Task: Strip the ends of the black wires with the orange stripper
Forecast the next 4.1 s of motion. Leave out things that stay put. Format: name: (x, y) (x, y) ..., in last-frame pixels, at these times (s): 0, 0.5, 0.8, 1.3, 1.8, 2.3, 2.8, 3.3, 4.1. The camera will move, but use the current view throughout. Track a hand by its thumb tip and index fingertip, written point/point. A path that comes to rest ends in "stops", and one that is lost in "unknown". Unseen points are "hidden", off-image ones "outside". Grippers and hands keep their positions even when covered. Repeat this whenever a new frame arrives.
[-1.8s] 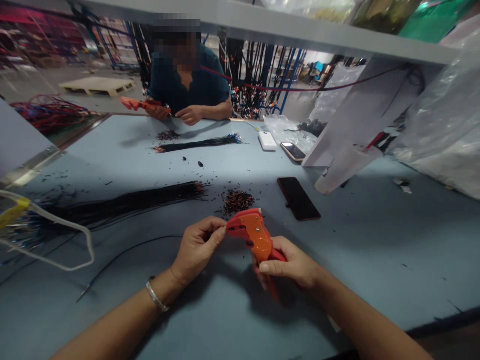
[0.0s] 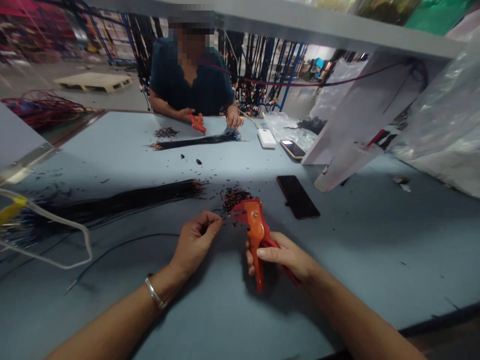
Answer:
orange and red wire stripper: (257, 233) (261, 229) (242, 253) (244, 243) (241, 235) (238, 231) (256, 216) (278, 213) (262, 231)
single thin black wire: (143, 237) (145, 236) (156, 236) (160, 236) (158, 237) (153, 239) (140, 243) (141, 243) (135, 243)
left hand: (222, 220)/(220, 228) (223, 221)/(221, 229) (234, 239)/(230, 237) (245, 239)/(240, 243) (240, 238)/(239, 244) (236, 232)/(234, 234) (228, 223)/(230, 226) (226, 221)/(227, 226) (220, 217)/(220, 222)
right hand: (257, 252)/(249, 248) (256, 256)/(254, 250) (259, 259)/(245, 236) (256, 251)/(248, 232) (255, 245)/(251, 238) (250, 242)/(247, 235) (252, 238)/(253, 234) (281, 244)/(259, 217) (275, 246)/(274, 229)

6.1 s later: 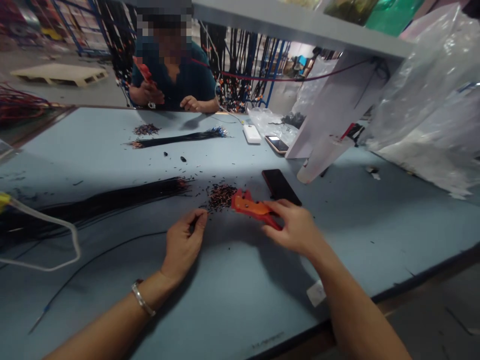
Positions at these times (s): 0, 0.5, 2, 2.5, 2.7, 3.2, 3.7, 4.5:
orange and red wire stripper: (257, 210) (251, 219) (245, 235) stops
single thin black wire: (114, 245) (114, 245) (126, 240) stops
left hand: (206, 215)/(209, 218) (207, 215)/(209, 219) (207, 220)/(210, 222) (210, 223)/(213, 227) (211, 224)/(214, 228) (212, 227)/(215, 231) stops
right hand: (266, 225)/(262, 205) (265, 232)/(261, 216) (258, 256)/(235, 245) (257, 257)/(236, 248) (257, 257)/(236, 248) (257, 260)/(238, 248) (254, 262)/(242, 254) (249, 261)/(244, 259)

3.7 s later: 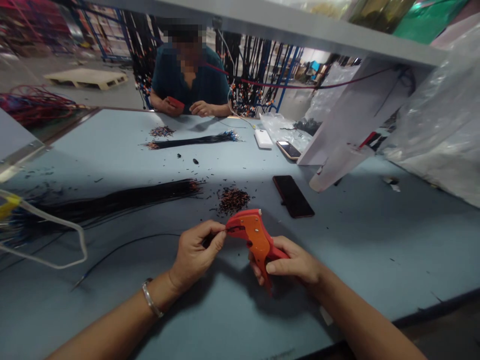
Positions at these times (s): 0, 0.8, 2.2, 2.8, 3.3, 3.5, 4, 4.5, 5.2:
orange and red wire stripper: (259, 243) (259, 243) (271, 226) (262, 233) (241, 243) (239, 240) (238, 235) (236, 231) (252, 223)
single thin black wire: (146, 238) (146, 236) (144, 231) (154, 233) (157, 234) (157, 234) (155, 236) (153, 237) (141, 240)
left hand: (224, 233)/(227, 238) (222, 231)/(226, 236) (218, 224)/(219, 230) (228, 230)/(227, 237) (238, 237)/(233, 237) (241, 237)/(234, 239) (237, 234)/(233, 241) (234, 231)/(225, 244) (226, 222)/(228, 223)
right hand: (268, 271)/(254, 261) (263, 269)/(257, 266) (271, 244)/(263, 243) (264, 259)/(255, 251) (250, 256)/(244, 233) (250, 253)/(242, 230) (251, 248)/(245, 235) (250, 245)/(245, 236) (254, 234)/(242, 233)

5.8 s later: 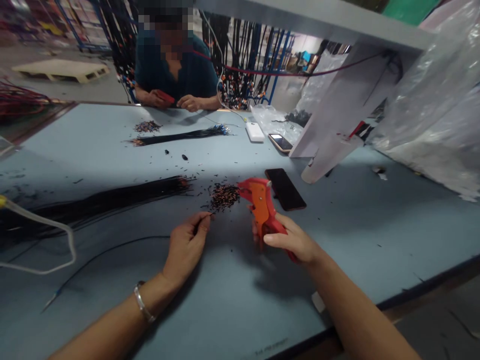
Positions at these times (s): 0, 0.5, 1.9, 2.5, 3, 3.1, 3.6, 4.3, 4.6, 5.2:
orange and red wire stripper: (263, 212) (258, 223) (249, 236) (249, 236) (248, 239) (247, 239) (247, 236) (251, 226) (236, 230) (228, 235)
single thin black wire: (122, 243) (128, 239) (137, 235) (137, 234) (139, 227) (142, 223) (144, 215) (149, 213) (151, 216) (156, 219)
left hand: (210, 218)/(214, 220) (209, 218)/(213, 217) (214, 223)/(217, 226) (214, 224)/(216, 229) (212, 227)/(214, 231) (212, 227)/(214, 231) (212, 225)/(213, 229) (213, 221)/(213, 226) (218, 224)/(219, 228) (224, 235)/(224, 235)
right hand: (263, 239)/(252, 221) (266, 248)/(249, 236) (259, 258)/(242, 248) (251, 261)/(247, 255) (247, 264)/(251, 262) (246, 265)/(251, 263) (246, 258)/(254, 261) (254, 250)/(246, 244) (242, 251)/(238, 233) (242, 248)/(232, 225)

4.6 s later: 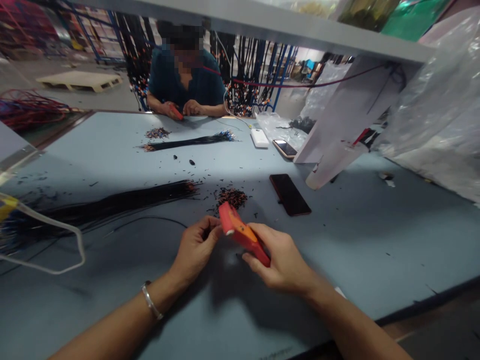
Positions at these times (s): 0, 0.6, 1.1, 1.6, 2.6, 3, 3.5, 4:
orange and red wire stripper: (241, 234) (234, 239) (234, 236) (248, 223) (248, 261) (268, 263) (251, 215) (311, 266)
single thin black wire: (162, 218) (166, 221) (166, 221) (159, 216) (144, 222) stops
left hand: (224, 227)/(225, 231) (230, 238)/(230, 239) (231, 238)/(231, 242) (222, 226)/(224, 230) (207, 216)/(207, 219) (207, 213)/(208, 217) (208, 216)/(209, 218) (211, 216)/(212, 218)
right hand: (247, 255)/(243, 236) (247, 252)/(238, 228) (251, 251)/(243, 238) (247, 246)/(245, 240) (261, 278)/(243, 274) (285, 283)/(274, 258) (262, 233)/(264, 218) (329, 296)/(297, 269)

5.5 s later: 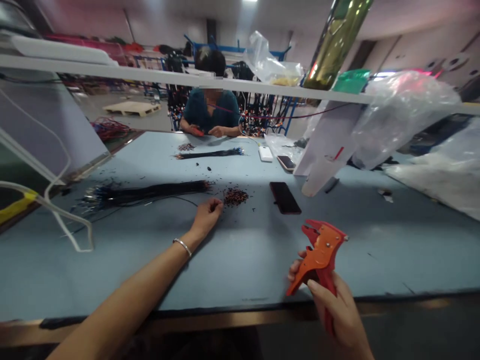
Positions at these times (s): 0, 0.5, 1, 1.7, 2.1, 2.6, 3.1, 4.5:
orange and red wire stripper: (321, 263) (313, 253) (305, 244) (265, 219) (255, 225) (263, 209) (243, 202) (242, 217)
single thin black wire: (176, 197) (174, 193) (179, 194) (181, 192) (182, 194) (187, 192) stops

